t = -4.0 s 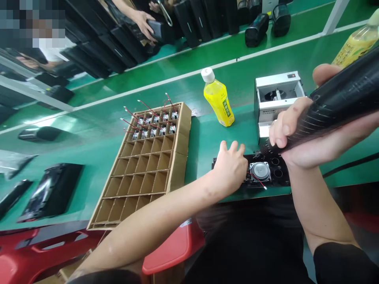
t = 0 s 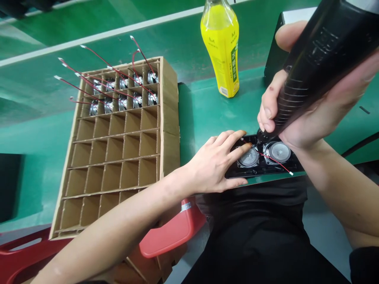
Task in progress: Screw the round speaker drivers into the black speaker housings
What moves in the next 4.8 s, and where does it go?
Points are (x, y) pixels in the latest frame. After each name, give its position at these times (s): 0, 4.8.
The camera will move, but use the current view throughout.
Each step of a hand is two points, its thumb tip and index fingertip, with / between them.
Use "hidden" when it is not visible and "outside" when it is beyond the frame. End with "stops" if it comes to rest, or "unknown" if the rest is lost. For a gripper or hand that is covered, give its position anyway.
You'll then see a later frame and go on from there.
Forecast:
black electric screwdriver: (314, 67) (262, 88)
left hand: (251, 183)/(251, 145) (244, 173)/(257, 152)

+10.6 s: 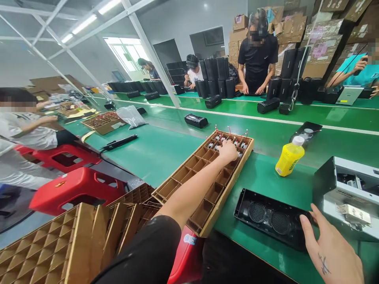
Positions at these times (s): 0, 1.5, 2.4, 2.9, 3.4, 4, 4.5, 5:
round speaker driver with red wire: hidden (321, 211) (289, 218) (279, 217) (278, 218) (278, 218) (276, 216) (274, 215)
round speaker driver with red wire: hidden hidden hidden (242, 145) (246, 163) (250, 166) (252, 166) (256, 184)
left hand: (240, 151)/(236, 145) (232, 152)/(229, 145) unknown
right hand: (302, 217)/(311, 208) (324, 223)/(327, 203) (290, 227)/(292, 210) (280, 224)/(281, 211) (281, 226)/(280, 213) (283, 226)/(281, 213) (281, 219)/(278, 206) (270, 206)/(276, 210)

